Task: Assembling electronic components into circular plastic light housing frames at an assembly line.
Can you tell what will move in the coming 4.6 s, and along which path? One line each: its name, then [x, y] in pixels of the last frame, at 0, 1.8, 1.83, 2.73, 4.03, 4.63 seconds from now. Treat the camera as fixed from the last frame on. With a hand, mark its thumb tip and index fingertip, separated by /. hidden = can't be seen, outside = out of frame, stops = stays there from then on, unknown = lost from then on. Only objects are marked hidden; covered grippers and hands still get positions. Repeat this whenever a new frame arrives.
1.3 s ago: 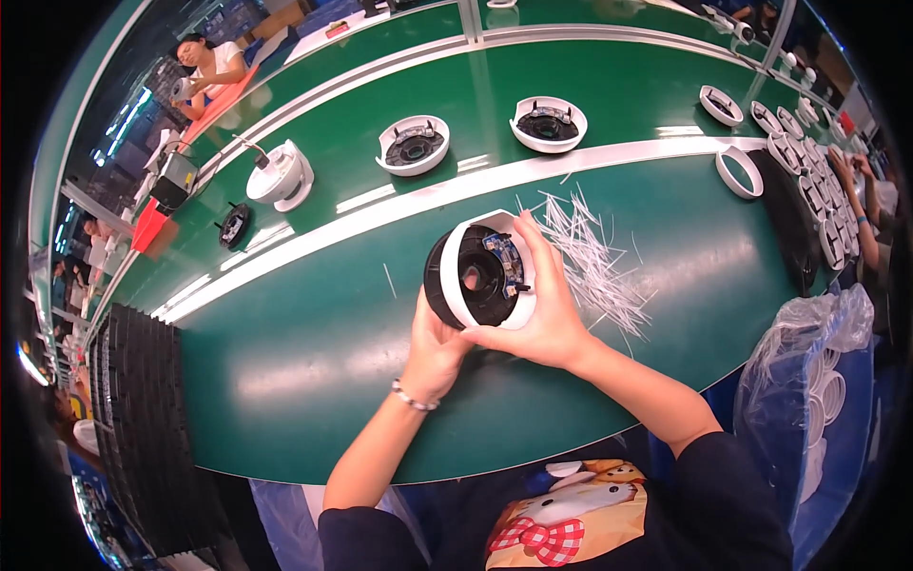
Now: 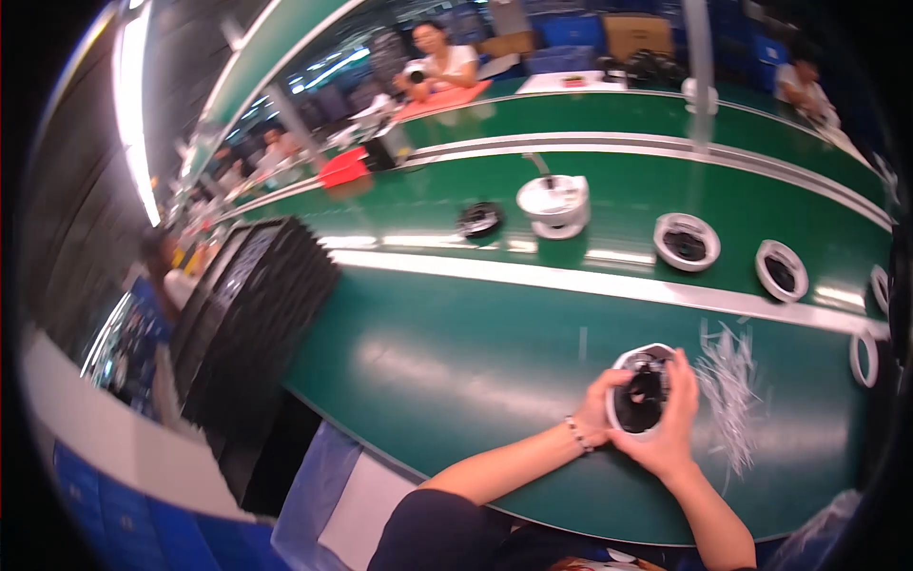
white plastic housing ring: [642, 391] [513, 242] stops
black disc with circuit board: [642, 395] [514, 244] stops
white plastic housing ring: [863, 357] [774, 362] [749, 375] [650, 354] [595, 376] [582, 380]
black disc with circuit board: [479, 218] [550, 244] [553, 245] [611, 349] [594, 381] [582, 384]
left hand: [630, 370]/[658, 360] [535, 229]/[521, 214] [533, 234]/[526, 220] [589, 355]/[591, 331] [549, 336]/[604, 335] [529, 330]/[596, 345]
right hand: [618, 429]/[676, 361] [773, 423]/[772, 419] [734, 444]/[733, 440] [617, 391]/[688, 309] [561, 426]/[621, 335] [561, 432]/[602, 341]

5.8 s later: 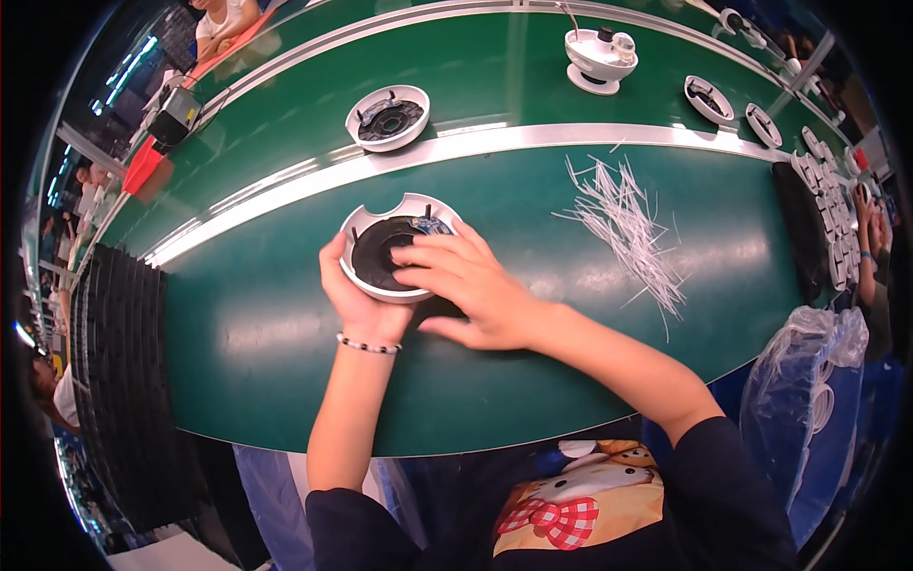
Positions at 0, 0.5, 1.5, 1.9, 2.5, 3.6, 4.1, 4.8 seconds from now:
white plastic housing ring: [399, 248] [450, 243] [640, 103] [684, 95] stops
black disc with circuit board: [398, 254] [447, 249] [481, 94] [550, 85] [681, 90] stops
stack of white rings: hidden hidden hidden [770, 455] [755, 450] [809, 178] [780, 176] [802, 188]
left hand: [339, 233]/[390, 209] [395, 238]/[421, 241] [440, 124]/[436, 75] [462, 86]/[435, 47] [600, 206]/[625, 160] [554, 247]/[581, 198] [544, 231]/[554, 173] [537, 230]/[545, 174]
right hand: [433, 327]/[403, 274] [491, 281]/[466, 263] [838, 382]/[853, 369] [791, 479]/[797, 473] [732, 455]/[727, 454] [825, 212]/[816, 185] [789, 209]/[773, 212] [835, 170]/[831, 197]

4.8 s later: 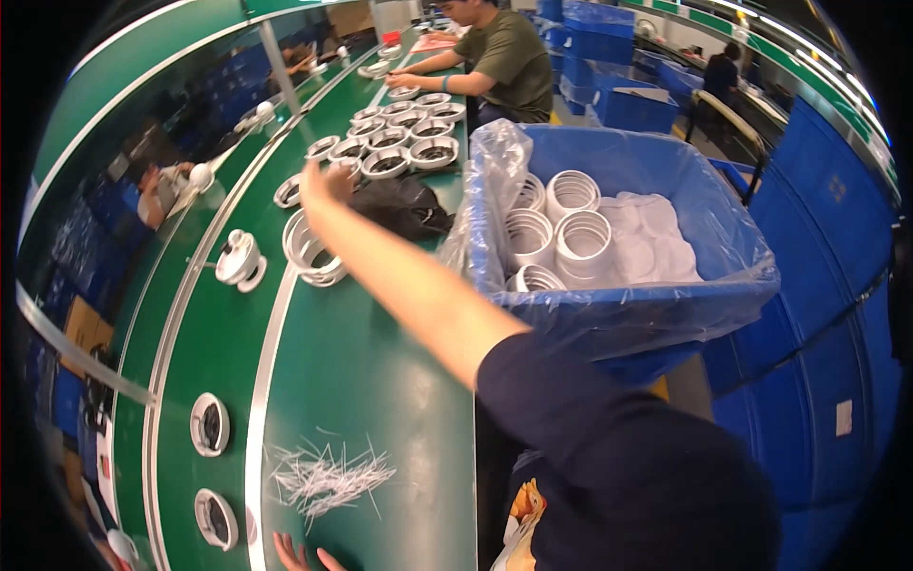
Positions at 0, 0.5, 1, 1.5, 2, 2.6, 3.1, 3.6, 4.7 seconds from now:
stack of white rings: [582, 244] [567, 240] [570, 249] [520, 173] [393, 234] [380, 235] [363, 246] stops
stack of white rings: [572, 194] [572, 194] [572, 194] [572, 194] [572, 194] [572, 194] [572, 194] [574, 191] [367, 346]
left hand: [319, 554]/[277, 540] outside outside [314, 570]/[275, 569] outside/[279, 569] outside/[279, 570] outside outside outside
right hand: [312, 161]/[344, 166] [579, 278]/[565, 252] [588, 284]/[582, 276] [550, 230]/[544, 174] [438, 217]/[407, 228] [416, 226]/[436, 226] [400, 334]/[411, 273] [567, 224]/[561, 202] [402, 331]/[402, 337]

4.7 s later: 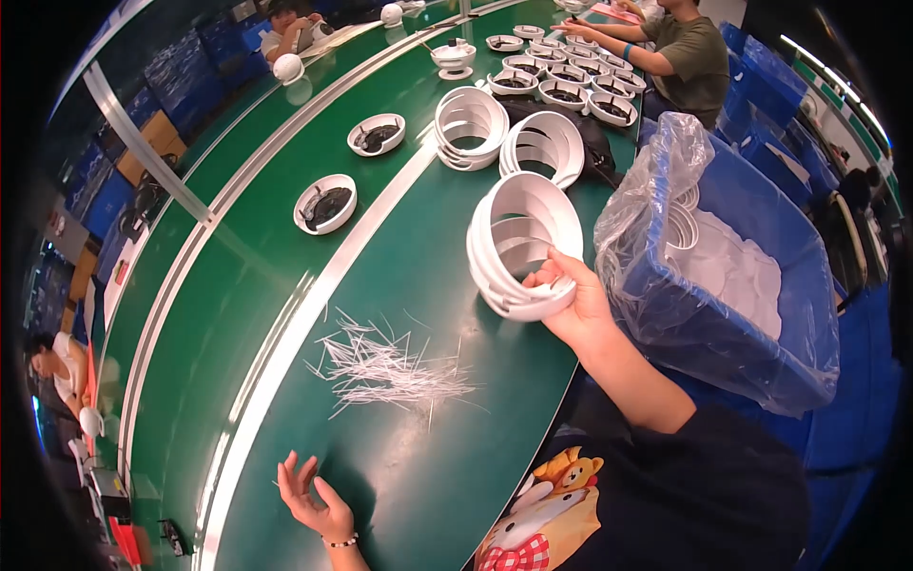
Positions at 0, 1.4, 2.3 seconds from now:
stack of white rings: [524, 246] [599, 204] [600, 188]
right hand: [557, 250]/[552, 256] [587, 245]/[570, 242] [722, 233]/[716, 199]

